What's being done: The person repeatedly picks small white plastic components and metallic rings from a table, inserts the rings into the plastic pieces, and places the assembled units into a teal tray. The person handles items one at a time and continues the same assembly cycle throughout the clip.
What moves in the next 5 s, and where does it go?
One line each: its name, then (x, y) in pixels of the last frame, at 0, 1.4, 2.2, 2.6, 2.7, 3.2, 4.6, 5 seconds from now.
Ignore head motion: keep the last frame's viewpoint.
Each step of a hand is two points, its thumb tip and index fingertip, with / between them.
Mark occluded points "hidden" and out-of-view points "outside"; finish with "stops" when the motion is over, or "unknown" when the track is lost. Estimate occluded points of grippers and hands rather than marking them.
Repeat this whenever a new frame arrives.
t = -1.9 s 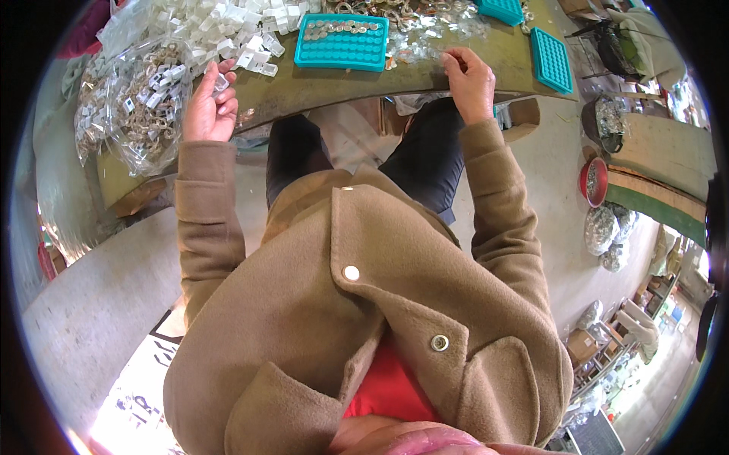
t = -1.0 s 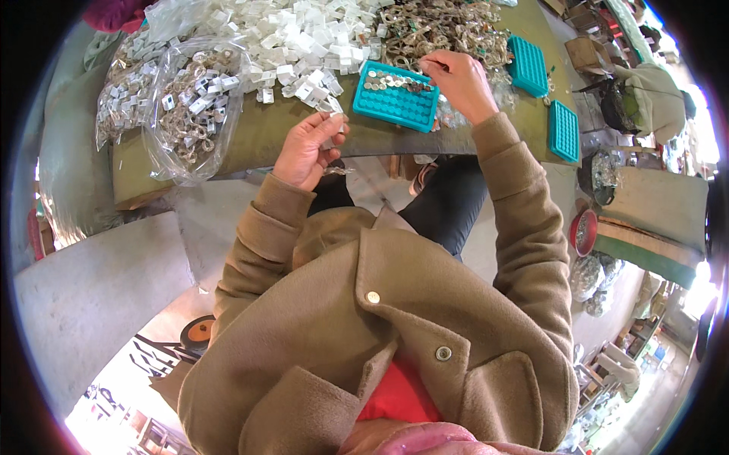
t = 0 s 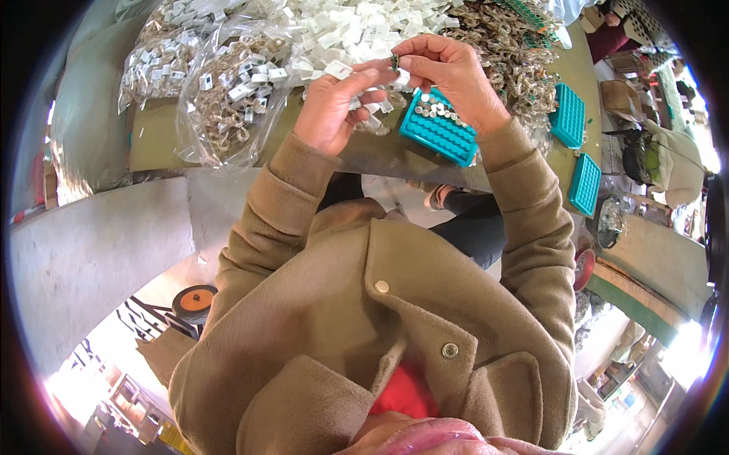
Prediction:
small white plastic case: (339, 71) (383, 145) (412, 126) (421, 130) (418, 131) (417, 129) (420, 144) (431, 157)
small white plastic case: (354, 102) (368, 171) hidden hidden hidden hidden (389, 178) (398, 174)
coiled LED wire with green circuit board: (395, 65) (428, 193) (418, 184) (419, 180) (420, 187) (420, 183) (435, 172) (440, 188)
left hand: (373, 72)/(383, 64) (383, 143)/(395, 136) (405, 145)/(404, 124) (410, 149)/(411, 127) (409, 148)/(410, 125) (411, 149)/(407, 126) (406, 151)/(414, 147) (426, 169)/(430, 164)
right hand: (406, 60)/(395, 55) (422, 158)/(424, 158) (420, 155)/(419, 155) (419, 156)/(419, 155) (421, 156)/(420, 156) (417, 151)/(416, 146) (470, 155)/(470, 152) (472, 120)/(473, 115)

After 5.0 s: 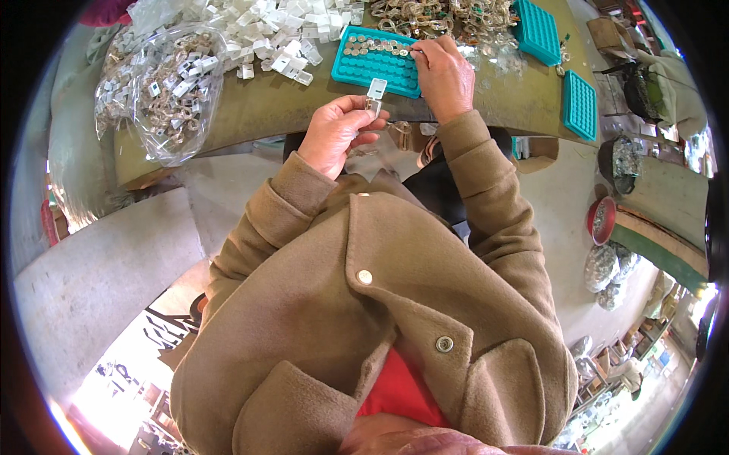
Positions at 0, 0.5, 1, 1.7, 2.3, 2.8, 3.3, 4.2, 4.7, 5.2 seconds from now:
small white plastic case: (375, 97) (380, 76) (380, 74) (374, 81) (369, 77) (370, 78) (364, 78) (370, 99) (389, 137) (394, 122)
small white plastic case: (340, 121) (353, 115) (353, 115) hidden hidden hidden hidden hidden hidden hidden
coiled LED wire with green circuit board: (393, 127) (399, 112) (395, 112) (397, 117) (387, 115) (378, 116) (378, 122) (379, 135) (375, 182) (398, 153)
silver button cell battery: (412, 52) (404, 50) (386, 80) hidden hidden hidden hidden hidden hidden hidden
silver button cell battery: hidden hidden hidden (413, 52) (376, 78) hidden hidden hidden hidden hidden
left hand: (371, 110)/(377, 105) (371, 87)/(382, 84) (373, 86)/(381, 80) (367, 82)/(376, 87) (366, 86)/(376, 85) (372, 96)/(373, 83) (358, 92)/(368, 86) (350, 90)/(368, 96) (377, 124)/(386, 132) (392, 113)/(406, 123)
right hand: (417, 50)/(417, 46) (414, 52)/(410, 44) (395, 81)/(397, 71) (413, 55)/(416, 50) (386, 77)/(391, 71) (383, 91)/(383, 84) (368, 79)/(363, 89) (375, 112)/(361, 87) (394, 146)/(394, 119) (437, 120)/(452, 96)

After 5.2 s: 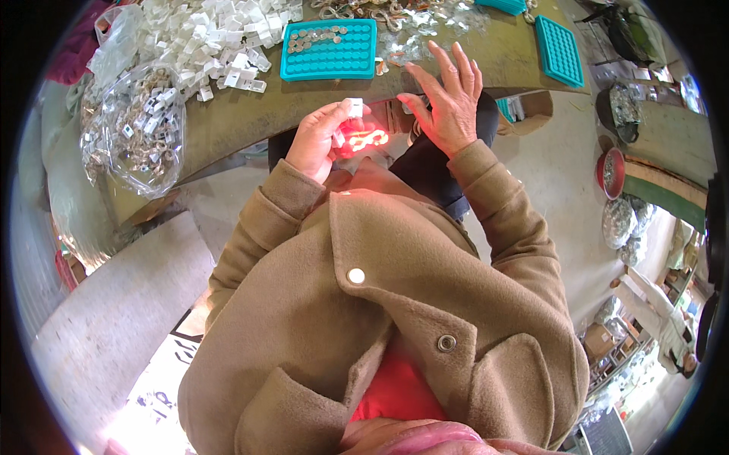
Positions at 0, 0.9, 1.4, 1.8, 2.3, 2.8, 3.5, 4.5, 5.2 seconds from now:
small white plastic case: (354, 108) (356, 100) (334, 98) (334, 101) (335, 104) hidden hidden hidden hidden
small white plastic case: hidden (338, 138) (325, 140) (315, 141) (313, 141) (312, 110) hidden hidden hidden
coiled LED wire with green circuit board: (366, 139) (369, 136) (340, 143) (339, 149) (335, 151) (325, 142) hidden hidden hidden
left hand: (348, 99)/(368, 106) (339, 93)/(360, 104) (317, 89)/(341, 104) (318, 92)/(340, 105) (325, 98)/(336, 110) (307, 85)/(323, 88) (180, 80)/(180, 65) (321, 76)/(315, 71) (298, 103)/(296, 98)
right hand: (401, 96)/(411, 67) (404, 79)/(392, 72) (359, 92)/(357, 93) (352, 98)/(348, 93) (350, 100)/(348, 96) (364, 72)/(361, 70) (428, 5)/(428, 0) (335, 40)/(333, 35) (301, 82)/(298, 72)

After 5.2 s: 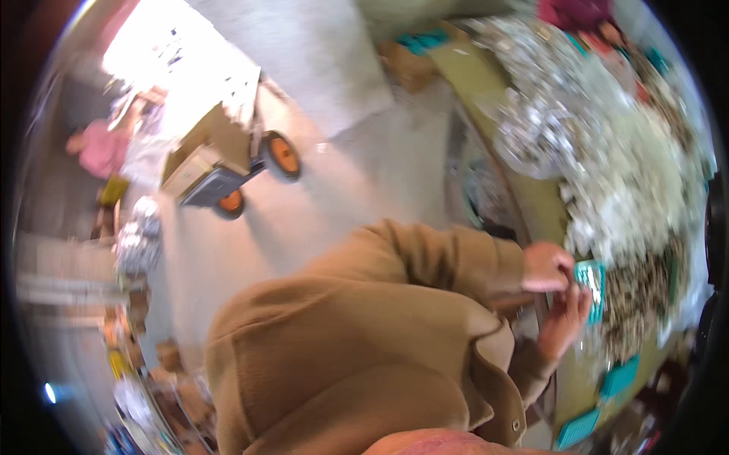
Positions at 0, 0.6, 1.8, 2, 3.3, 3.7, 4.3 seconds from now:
coiled LED wire with green circuit board: hidden (539, 308) (547, 298) (550, 301) (549, 304) (552, 305) (555, 307)
small white plastic case: hidden (574, 210) (566, 253) (569, 259) (573, 267) (573, 267) (568, 280)
left hand: (563, 288)/(564, 282) (575, 217)/(580, 209) (569, 259)/(572, 260) (566, 261)/(569, 264) (571, 263)/(572, 268) (570, 258)/(575, 266) (561, 286)/(562, 288)
right hand: (574, 286)/(579, 280) (563, 296)/(563, 298) (575, 275)/(573, 276) (577, 279)/(575, 279) (566, 292)/(572, 293) (566, 291)/(571, 295) (597, 309)/(598, 306)

